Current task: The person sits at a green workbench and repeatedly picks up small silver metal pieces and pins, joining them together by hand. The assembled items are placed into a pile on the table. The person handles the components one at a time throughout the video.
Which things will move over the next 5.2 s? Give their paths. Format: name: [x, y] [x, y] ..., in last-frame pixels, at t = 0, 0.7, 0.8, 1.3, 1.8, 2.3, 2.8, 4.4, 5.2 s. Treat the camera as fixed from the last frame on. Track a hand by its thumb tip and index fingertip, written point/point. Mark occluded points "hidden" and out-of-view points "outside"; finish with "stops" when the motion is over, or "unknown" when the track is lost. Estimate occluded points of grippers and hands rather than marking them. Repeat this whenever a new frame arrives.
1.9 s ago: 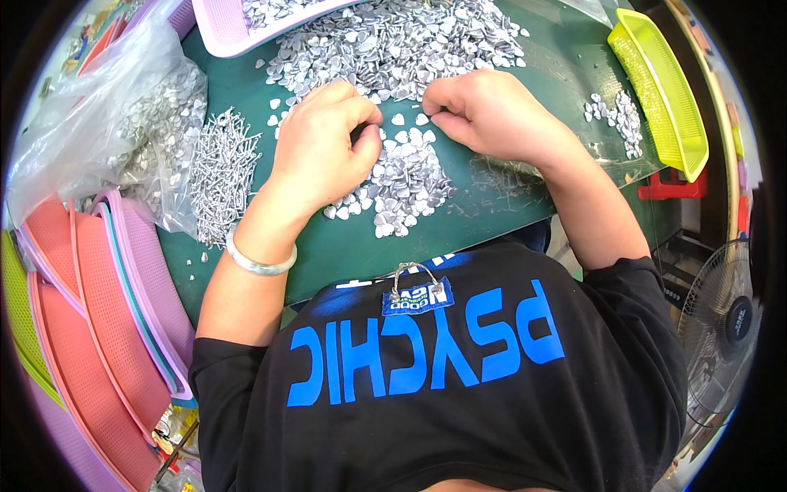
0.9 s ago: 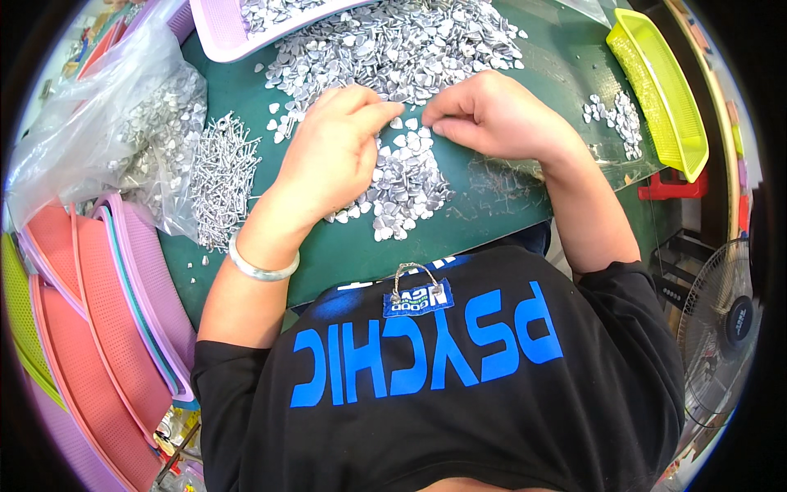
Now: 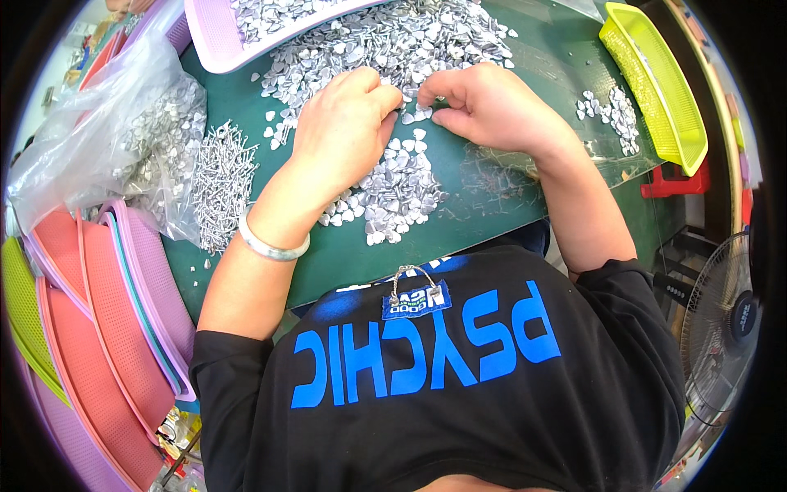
thin silver metal pin: hidden [406, 100] [405, 100] [239, 115] [206, 154] hidden hidden hidden hidden
silver heart-shaped piece: hidden [442, 115] [444, 116] [453, 121] [453, 133] [452, 146] [452, 158] stops
left hand: [390, 114]/[391, 105] [394, 120]/[391, 112] [394, 119]/[389, 112] [233, 118]/[229, 114] [203, 160]/[201, 149] [225, 133]/[222, 125] [341, 150]/[362, 130] [356, 123]/[375, 113] [344, 143]/[366, 136]
right hand: [444, 118]/[428, 102] [453, 119]/[449, 108] [456, 121]/[456, 110] [467, 122]/[465, 115] [448, 119]/[446, 115] [418, 118]/[421, 118] [476, 112]/[457, 101] [426, 108]/[412, 98] [417, 110]/[409, 107]

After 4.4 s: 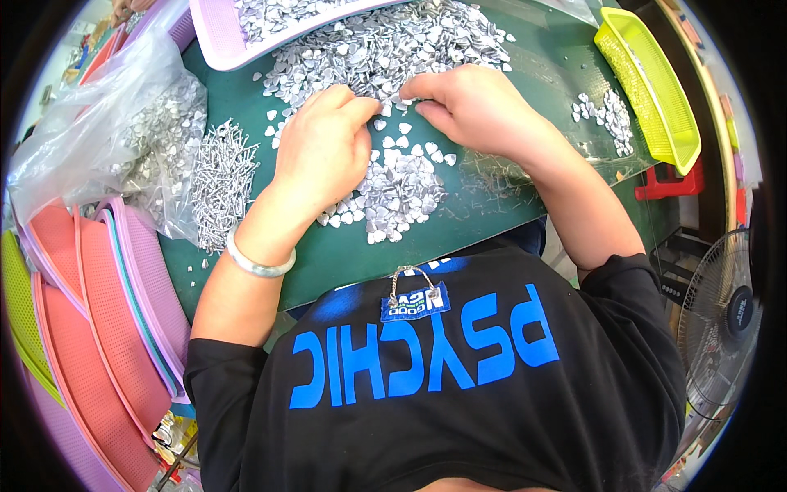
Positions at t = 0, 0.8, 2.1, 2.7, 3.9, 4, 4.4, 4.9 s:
left hand: [357, 124]/[375, 114] [345, 143]/[366, 136] [343, 144]/[369, 136] [344, 143]/[385, 119] [356, 150]/[387, 134] [356, 150]/[388, 135] [340, 145]/[371, 125] [322, 131]/[353, 109]
right hand: [425, 109]/[412, 100] [417, 112]/[408, 109] [402, 118]/[407, 117] [449, 106]/[438, 100] [410, 125]/[407, 118] [406, 123]/[408, 117] outside [408, 58]/[397, 51]

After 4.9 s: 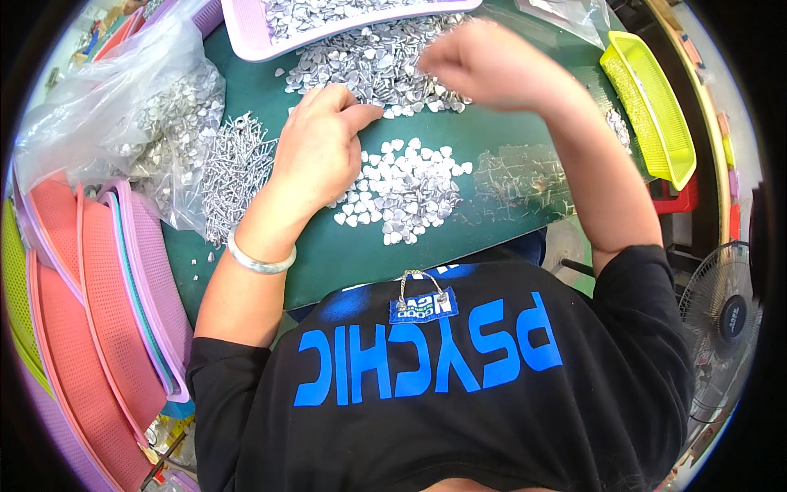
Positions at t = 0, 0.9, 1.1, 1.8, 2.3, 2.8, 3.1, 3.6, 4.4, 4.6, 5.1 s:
left hand: [341, 131]/[373, 113] [349, 138]/[379, 126] [355, 139]/[380, 129] [357, 147]/[382, 140] [361, 145]/[383, 140] [356, 150]/[389, 136] [358, 151]/[389, 139] [349, 145]/[383, 129] [353, 139]/[376, 128] [354, 147]/[386, 134] [374, 152]/[406, 139]
right hand: [430, 68]/[418, 61] [415, 126]/[407, 119] [426, 118]/[424, 113] [425, 131]/[425, 129] [425, 121]/[421, 117] [450, 112]/[434, 106] [447, 123]/[431, 118] [432, 132]/[418, 125] [426, 128]/[403, 120] [433, 129]/[407, 119] [434, 117]/[414, 108]

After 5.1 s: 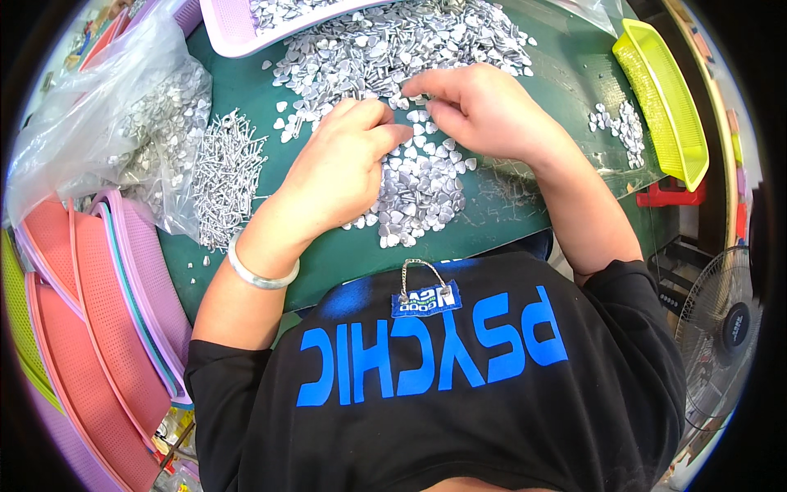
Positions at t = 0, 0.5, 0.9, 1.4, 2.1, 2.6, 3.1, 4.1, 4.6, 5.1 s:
silver heart-shaped piece: hidden hidden hidden hidden hidden hidden hidden hidden [435, 110] [418, 96]
left hand: [370, 147]/[406, 133] [358, 128]/[388, 110] [359, 126]/[386, 111] [372, 124]/[380, 114] [372, 130]/[404, 119] [368, 129]/[398, 118] [373, 121]/[402, 103] [395, 119]/[399, 105] [397, 127]/[396, 121] [399, 117]/[399, 107]
right hand: [436, 109]/[414, 99] [418, 115]/[414, 107] [412, 111]/[411, 106] [418, 111]/[420, 110] [448, 113]/[436, 108] [443, 117]/[428, 109] [430, 116]/[420, 114] [442, 96]/[436, 99] [445, 111]/[434, 106] [428, 98]/[423, 98]

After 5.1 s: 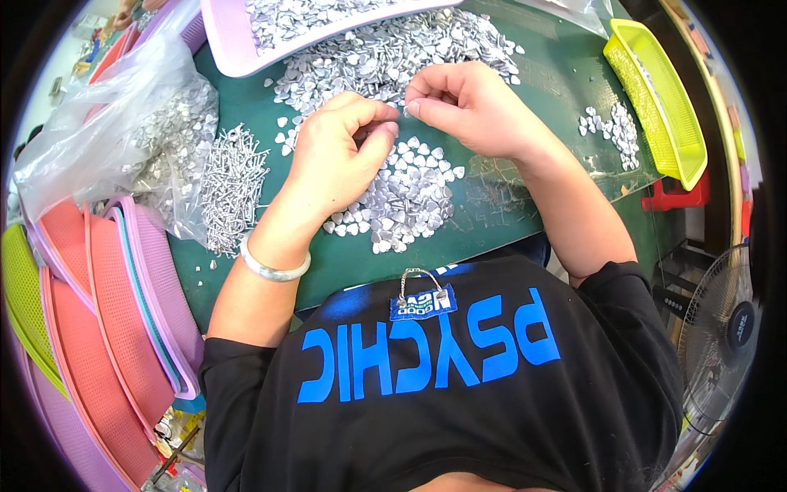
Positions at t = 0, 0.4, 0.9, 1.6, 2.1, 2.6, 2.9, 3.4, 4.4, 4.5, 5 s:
silver heart-shaped piece: [407, 109] [401, 105] [398, 106] [393, 100] [392, 103] [391, 103] [391, 106] [400, 105] [566, 119] stops
left hand: [390, 129]/[390, 120] [401, 114]/[403, 116] [392, 109]/[396, 113] [393, 110]/[401, 97] [387, 110]/[399, 100] [381, 101]/[389, 107] [380, 103]/[391, 110] [386, 106]/[393, 114] [391, 145]/[406, 136] [391, 141]/[407, 131] [392, 126]/[415, 115]
right hand: [416, 111]/[413, 111] [405, 98]/[404, 106] [404, 103]/[403, 106] [416, 115]/[411, 107] [401, 111]/[401, 99] [400, 105]/[395, 104] [403, 107]/[394, 104] [413, 105]/[410, 103] [441, 126]/[445, 124] [443, 129]/[448, 127] [462, 148]/[468, 140]

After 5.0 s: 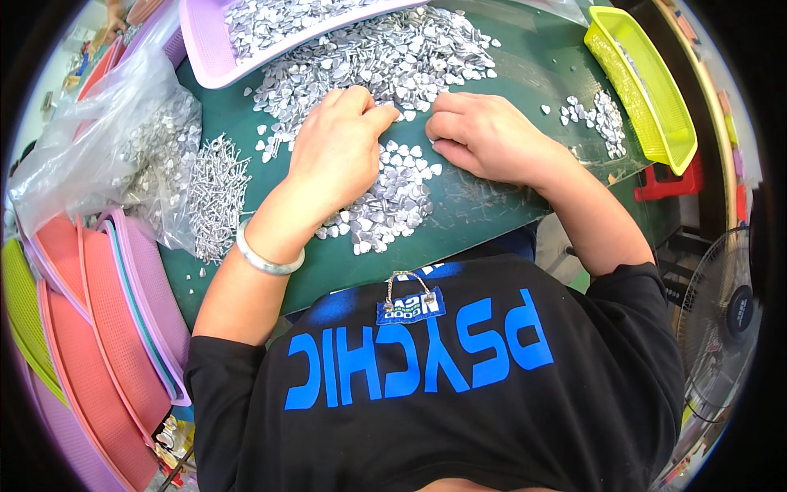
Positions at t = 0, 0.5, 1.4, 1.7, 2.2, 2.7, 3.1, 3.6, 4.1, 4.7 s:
silver heart-shaped piece: [433, 143] [462, 93] [424, 134] [426, 134] stops
left hand: [368, 128]/[391, 115] [382, 134]/[411, 116] [385, 143]/[413, 131] [381, 145]/[410, 136] [376, 144]/[401, 135] stops
right hand: [440, 145]/[446, 137] [467, 91]/[451, 85] [442, 133]/[430, 126] [444, 132]/[433, 124] [434, 133]/[431, 128] [442, 117]/[431, 115] [439, 132]/[434, 126] [453, 134]/[448, 124] [503, 116]/[509, 114] [448, 120]/[426, 103]

